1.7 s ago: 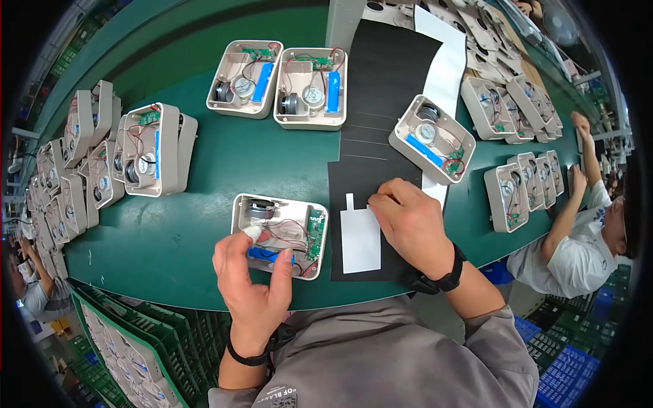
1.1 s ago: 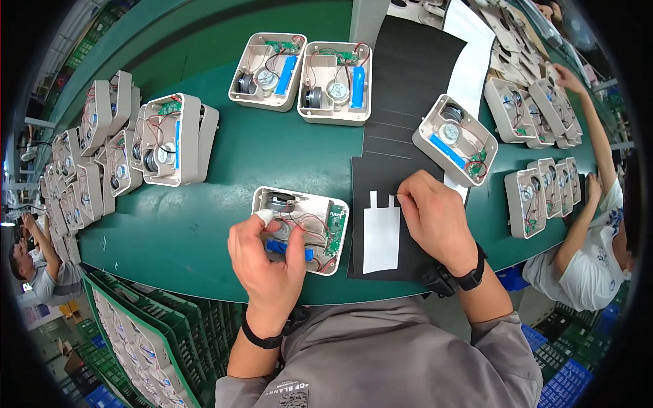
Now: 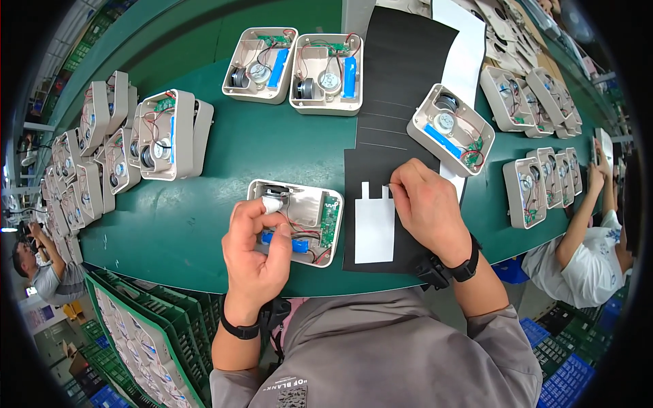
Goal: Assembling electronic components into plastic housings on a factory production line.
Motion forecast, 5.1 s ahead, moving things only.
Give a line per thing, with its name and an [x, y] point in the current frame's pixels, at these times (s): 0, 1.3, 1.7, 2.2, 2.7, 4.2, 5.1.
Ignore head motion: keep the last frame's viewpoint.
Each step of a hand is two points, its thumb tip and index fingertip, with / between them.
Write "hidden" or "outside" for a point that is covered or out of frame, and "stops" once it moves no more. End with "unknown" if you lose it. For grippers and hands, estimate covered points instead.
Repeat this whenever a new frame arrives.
beige speaker housing with blue battery: [295, 223] [291, 228] [285, 239] [288, 238] stops
small black tape strip: [392, 192] [333, 219] [326, 223] [316, 228] [307, 233] [316, 257] [316, 258]
left hand: [288, 234]/[270, 206] [314, 246]/[283, 228] [310, 254]/[280, 238] [315, 266]/[282, 249] [322, 261]/[298, 250] [312, 262]/[289, 250] [309, 263]/[294, 252]
right hand: [398, 185]/[400, 183] [346, 223]/[345, 221] [308, 252]/[303, 246] [310, 245]/[309, 239] [321, 233]/[322, 222] [328, 260]/[318, 251] [324, 254]/[317, 248]

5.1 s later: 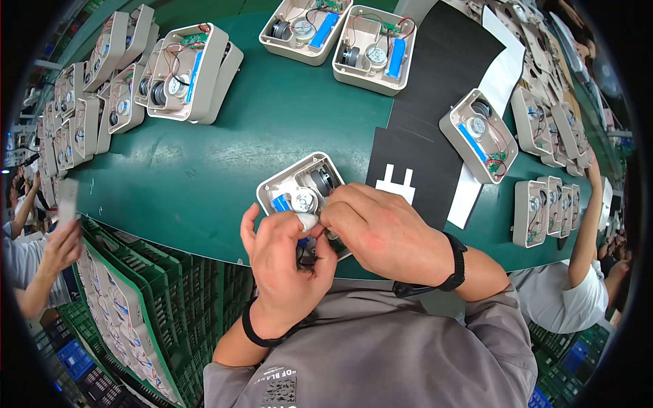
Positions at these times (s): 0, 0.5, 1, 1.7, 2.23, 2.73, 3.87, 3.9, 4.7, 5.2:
beige speaker housing with blue battery: [304, 208] [304, 210] [308, 208] [310, 211] [313, 208] [315, 200] [569, 178] [574, 189] [574, 188] [588, 204]
beige speaker housing with blue battery: hidden [138, 176] [138, 176] [138, 176] [138, 176] [138, 176] [138, 176] [138, 176] [138, 176] [189, 180]
left hand: [317, 238]/[307, 223] [324, 244]/[304, 219] [325, 244]/[307, 225] [330, 246]/[310, 224] [315, 237]/[300, 227] [315, 241]/[311, 229] [359, 260]/[359, 251] [359, 262]/[358, 254] [176, 168]/[135, 163] [204, 215]/[195, 206]
right hand: [335, 232]/[332, 223] [339, 234]/[334, 225] [341, 234]/[334, 226] [347, 232]/[346, 227] [336, 228]/[335, 222] [339, 234]/[338, 228] [575, 195]/[570, 195] [582, 200]/[577, 200] [571, 214]/[567, 204] [423, 202]/[424, 197]

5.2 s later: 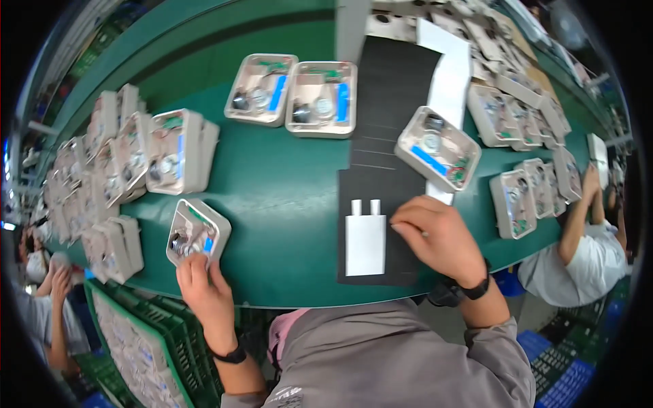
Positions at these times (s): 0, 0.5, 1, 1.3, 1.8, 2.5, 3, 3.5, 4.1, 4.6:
beige speaker housing with blue battery: [198, 235] [293, 224] [293, 224] [293, 224] [293, 224] [290, 226] [294, 225] [293, 230] [289, 254] [289, 255]
small black tape strip: hidden hidden hidden [386, 209] [391, 207] [392, 198] [322, 232] [317, 222] [306, 253] [301, 264]
left hand: [214, 264]/[206, 257] [302, 268]/[304, 263] [359, 287]/[365, 271] [360, 286]/[363, 270] [361, 285]/[364, 269] [325, 266]/[297, 243] [321, 246]/[297, 228] [306, 255]/[295, 239] [305, 278]/[288, 268] [305, 277]/[284, 273]
right hand: [400, 227]/[400, 222] [395, 219]/[394, 213] [389, 215]/[392, 207] [389, 215]/[393, 209] [396, 209]/[397, 207] [405, 196]/[404, 196] [337, 235]/[336, 230] [334, 214]/[329, 210] [324, 260]/[323, 251] [321, 272]/[311, 263]

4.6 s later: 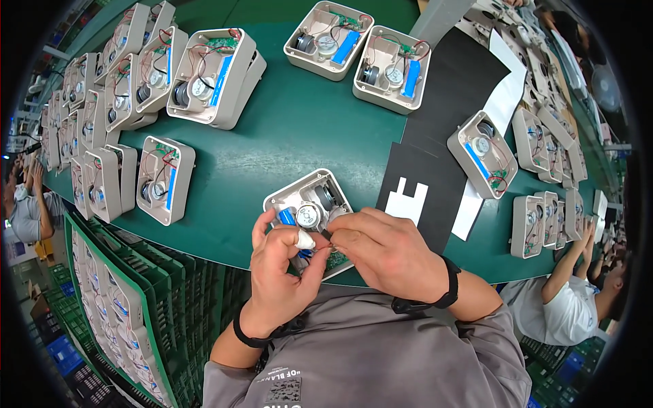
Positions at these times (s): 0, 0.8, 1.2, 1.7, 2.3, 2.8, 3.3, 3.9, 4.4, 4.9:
beige speaker housing with blue battery: [311, 222] [307, 223] [308, 223] [309, 223] [310, 224] [317, 219] [318, 219] [315, 219] [316, 217] [325, 225]
left hand: [324, 250]/[307, 243] [323, 247]/[311, 240] [320, 249]/[308, 233] [321, 248]/[302, 230] [320, 251]/[298, 233] [315, 246]/[305, 222] [314, 246]/[305, 219] [307, 243]/[299, 231] [309, 246]/[310, 236] [306, 249]/[305, 235]
right hand: [346, 248]/[340, 236] [334, 244]/[334, 234] [334, 244]/[333, 235] [336, 244]/[333, 235] [337, 246]/[329, 237] [337, 240]/[334, 235] [340, 239]/[341, 236] [331, 241]/[332, 236] [338, 244]/[341, 239] [343, 207]/[350, 194]

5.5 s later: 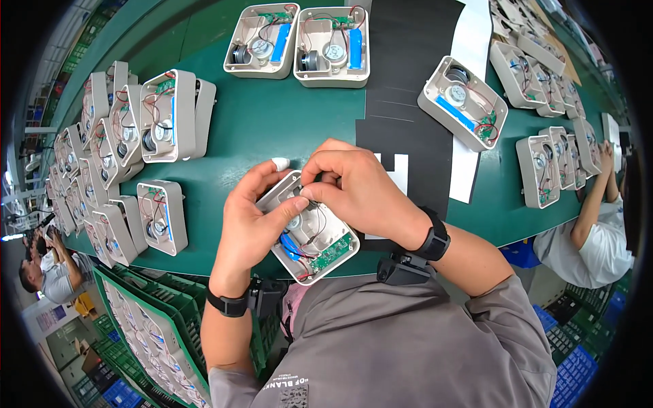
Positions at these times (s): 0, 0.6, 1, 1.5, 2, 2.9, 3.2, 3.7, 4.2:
beige speaker housing with blue battery: [307, 228] [309, 228] [312, 230] [309, 226] [336, 245] [574, 154] [581, 160] stops
beige speaker housing with blue battery: [161, 216] [161, 216] [161, 216] [161, 216] [161, 216] [159, 216] [184, 216] [300, 205] [298, 204]
left hand: [304, 197]/[286, 167] [302, 198]/[289, 173] [305, 194]/[295, 175] [304, 199]/[296, 177] [292, 200]/[283, 171] [186, 229]/[161, 225] [203, 236]/[187, 227] [294, 251]/[301, 240] [334, 224]/[291, 200]
right hand: [312, 188]/[309, 178] [318, 182]/[311, 173] [332, 218]/[326, 205] [331, 220]/[324, 201] [345, 225]/[346, 220] [568, 152]/[567, 144] [438, 178]/[439, 165] [399, 171]/[400, 166] [422, 147]/[421, 151]

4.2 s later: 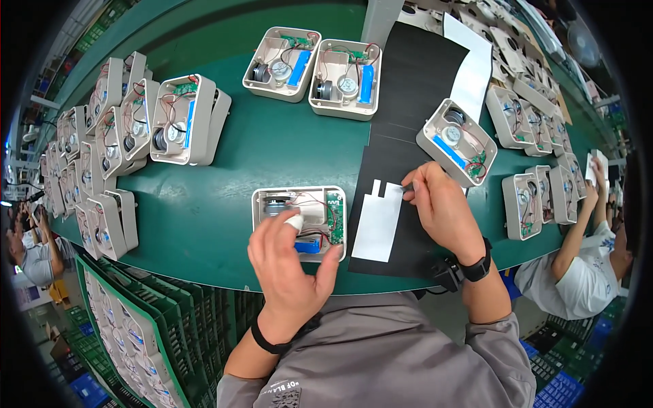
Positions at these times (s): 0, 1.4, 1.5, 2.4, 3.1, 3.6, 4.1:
beige speaker housing with blue battery: [299, 223] [302, 233] [298, 233] [299, 238] stops
small black tape strip: [407, 189] [322, 220] [312, 228] [323, 248] [317, 258] stops
left hand: [329, 246]/[294, 219] [328, 256]/[312, 240] [326, 255]/[309, 238] [310, 262]/[294, 244] [311, 264]/[285, 242] [312, 263]/[285, 244] [314, 260]/[288, 252]
right hand: [414, 182]/[414, 185] [339, 211]/[339, 207] [321, 220]/[320, 213] [334, 241]/[329, 233] [330, 263]/[317, 253] stops

